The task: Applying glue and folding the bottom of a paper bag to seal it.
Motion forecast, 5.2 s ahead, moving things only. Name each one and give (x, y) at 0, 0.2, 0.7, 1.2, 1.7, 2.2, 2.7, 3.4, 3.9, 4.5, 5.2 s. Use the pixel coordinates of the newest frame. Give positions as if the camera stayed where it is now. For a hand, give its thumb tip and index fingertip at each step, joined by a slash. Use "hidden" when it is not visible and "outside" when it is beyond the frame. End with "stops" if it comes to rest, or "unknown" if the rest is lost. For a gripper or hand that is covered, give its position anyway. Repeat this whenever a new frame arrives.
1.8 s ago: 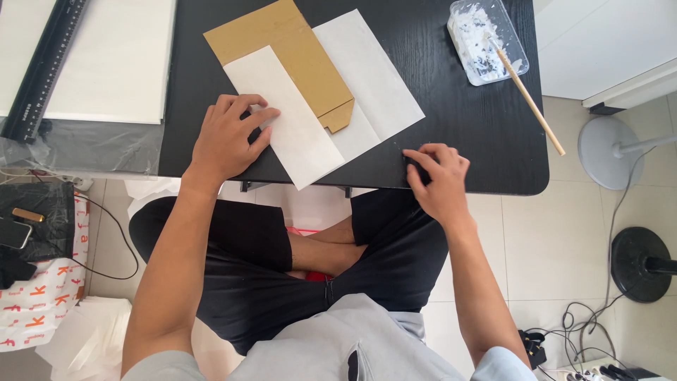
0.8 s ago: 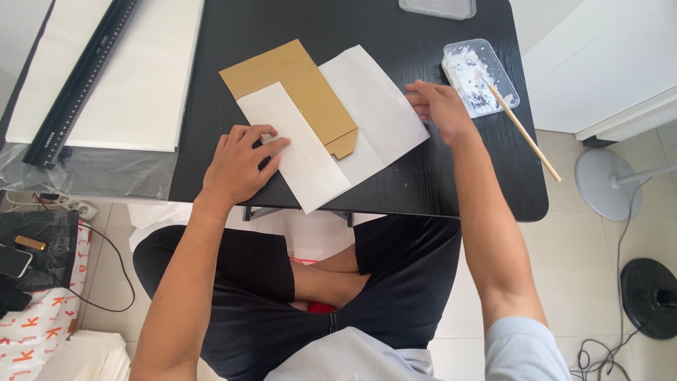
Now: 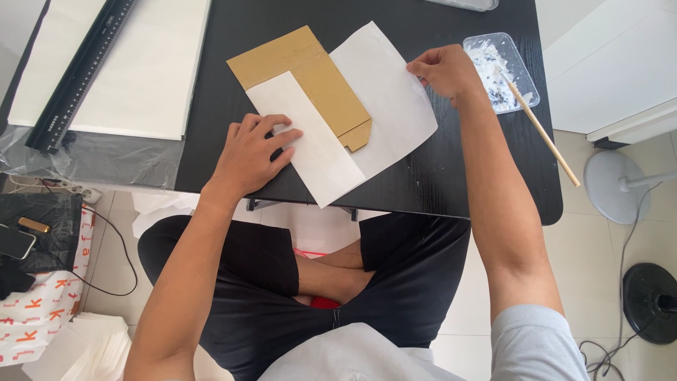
white paper bag: (345, 124) (357, 120) (354, 119) (357, 115) (356, 116) (360, 113) (360, 112) (365, 107) (363, 110) stops
left hand: (289, 148)/(295, 134) (310, 149)/(311, 133) (346, 155)/(343, 124) (349, 157)/(347, 126) (349, 157)/(346, 127) (347, 155)/(338, 133) (346, 152)/(336, 123) (343, 117)/(343, 93) (341, 114)/(340, 92) (321, 101)/(308, 79) (354, 129)/(346, 108)
right hand: (411, 69)/(412, 70) (415, 61)/(414, 60) (375, 94)/(377, 100) (367, 112)/(370, 112) (353, 108)/(358, 109) (310, 111)/(305, 92) (317, 106)/(325, 79) (337, 148)/(368, 118) (402, 181)/(422, 164) (420, 141)/(430, 118) (421, 140)/(432, 119)

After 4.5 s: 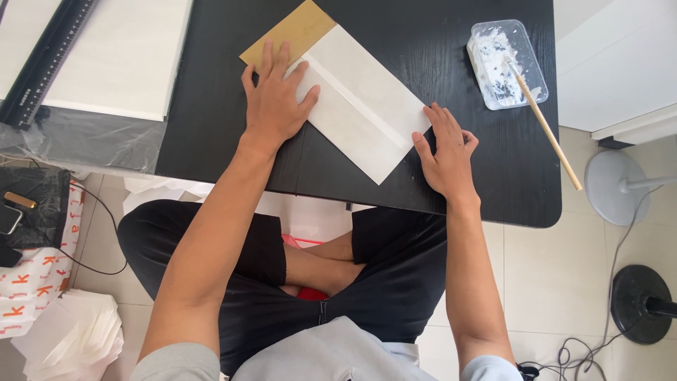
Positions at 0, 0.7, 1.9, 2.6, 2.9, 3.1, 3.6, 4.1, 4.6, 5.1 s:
left hand: (315, 88)/(301, 65) (347, 118)/(340, 97) (330, 108)/(329, 90) (324, 91)/(305, 64) (324, 95)/(309, 69) (324, 93)/(311, 71) (322, 89)/(310, 75) (320, 88)/(310, 74) stops
right hand: (413, 134)/(425, 111) (414, 132)/(427, 111) (404, 148)/(395, 140) (410, 140)/(414, 120) stops

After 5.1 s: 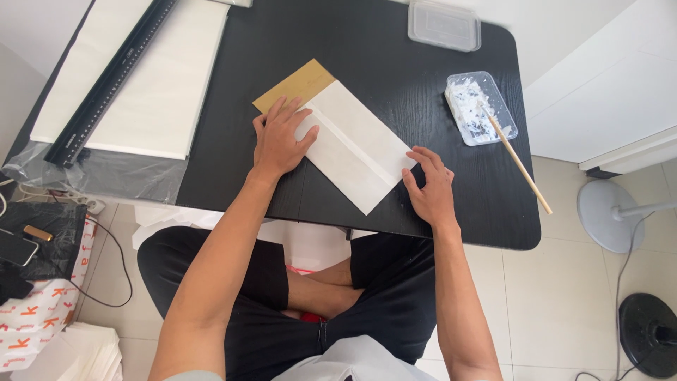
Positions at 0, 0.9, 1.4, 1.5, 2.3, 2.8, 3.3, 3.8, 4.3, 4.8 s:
white paper bag: (352, 145) (336, 144) (333, 148) (333, 148) (333, 142) (334, 142) (336, 145) stops
brown cardboard template: (296, 87) (309, 77) (314, 78) (313, 78) (314, 81) (314, 75) (319, 77) stops
left hand: (318, 125)/(310, 114) (303, 134)/(299, 113) (303, 133)/(301, 121) (305, 134)/(301, 119) (308, 132)/(303, 113) (314, 138)/(312, 122) (328, 129)/(321, 114) (329, 114)/(321, 101) (331, 118)/(324, 104) (330, 149)/(330, 138)
right hand: (402, 168)/(406, 154) (399, 165)/(397, 150) (332, 126)/(325, 113) (329, 116)/(321, 101) (339, 205)/(347, 139) (354, 181)/(357, 152) (352, 182)/(353, 168) (353, 181)/(354, 170) (355, 179)/(357, 168) (359, 177)/(359, 165)

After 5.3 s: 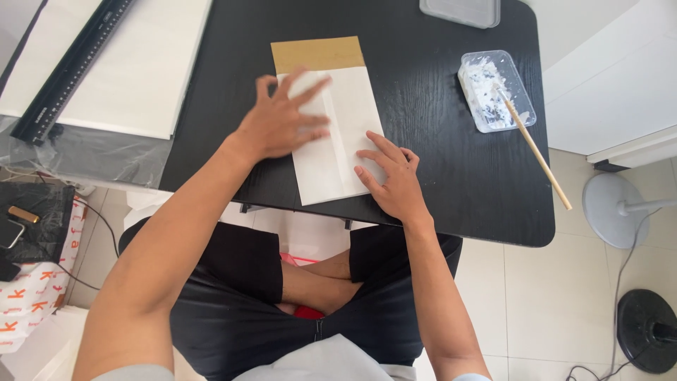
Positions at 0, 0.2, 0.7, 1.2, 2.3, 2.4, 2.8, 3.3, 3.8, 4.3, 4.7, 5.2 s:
left hand: (325, 133)/(322, 121) (330, 144)/(327, 132) (324, 97)/(316, 78) (332, 103)/(323, 85) (341, 173)/(346, 161) (336, 138)/(341, 124) (336, 116)/(331, 89) (322, 117)/(326, 98) (322, 197)/(334, 179) (314, 108)/(309, 85) (301, 136)/(305, 123) (300, 129)/(305, 119)
right hand: (358, 171)/(358, 159) (358, 171)/(358, 159) (359, 170)/(357, 158) (360, 168)/(359, 157) (357, 165)/(355, 158) (357, 164)/(355, 157) (360, 168)/(358, 160) (359, 167)/(359, 158) (356, 161)/(355, 156) (359, 167)/(357, 157) (365, 168)/(363, 151) (352, 205)/(346, 197)

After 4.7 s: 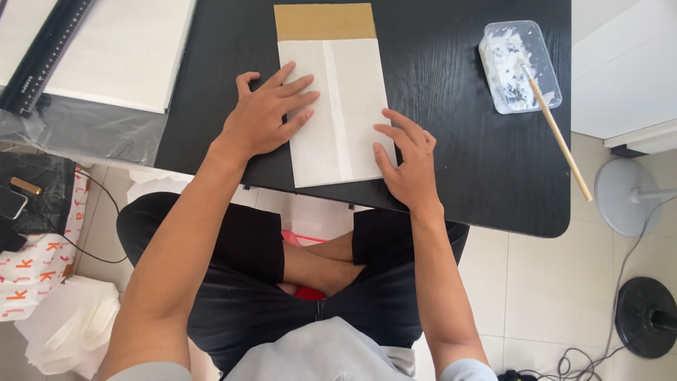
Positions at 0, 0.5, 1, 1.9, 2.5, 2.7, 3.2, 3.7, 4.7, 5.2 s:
right hand: (376, 148)/(375, 129) (361, 186)/(354, 178) (348, 172)/(349, 173) (345, 201)/(337, 191) (339, 196)/(350, 172) (340, 194)/(350, 174) (332, 193)/(353, 170) (319, 195)/(347, 162) (319, 197)/(347, 165) (319, 197)/(352, 166)

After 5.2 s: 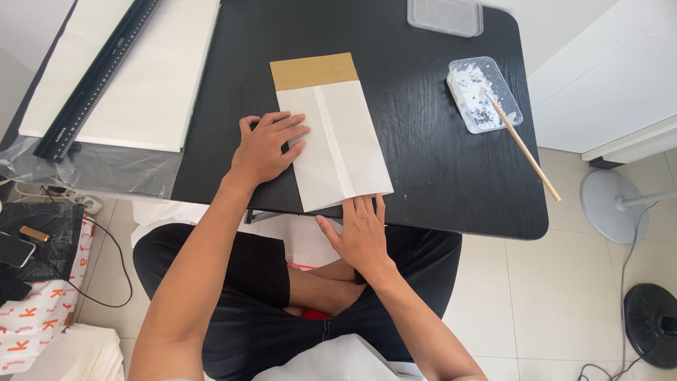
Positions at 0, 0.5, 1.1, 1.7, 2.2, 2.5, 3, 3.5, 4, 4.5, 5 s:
left hand: (302, 142)/(305, 133) (304, 142)/(306, 133) (315, 145)/(308, 135) (311, 146)/(307, 137) (306, 139)/(304, 132) (304, 136)/(303, 135) (308, 123)/(306, 121) (330, 126)/(331, 120) (330, 120)/(330, 121) (325, 130)/(322, 131) (330, 124)/(331, 122)
right hand: (317, 217)/(345, 187) (314, 197)/(339, 165) (303, 181)/(337, 157) (334, 199)/(348, 175) (370, 121)/(366, 120) (365, 135)/(363, 132) (363, 132)/(362, 133) (364, 129)/(361, 132) (364, 142)/(363, 132) stops

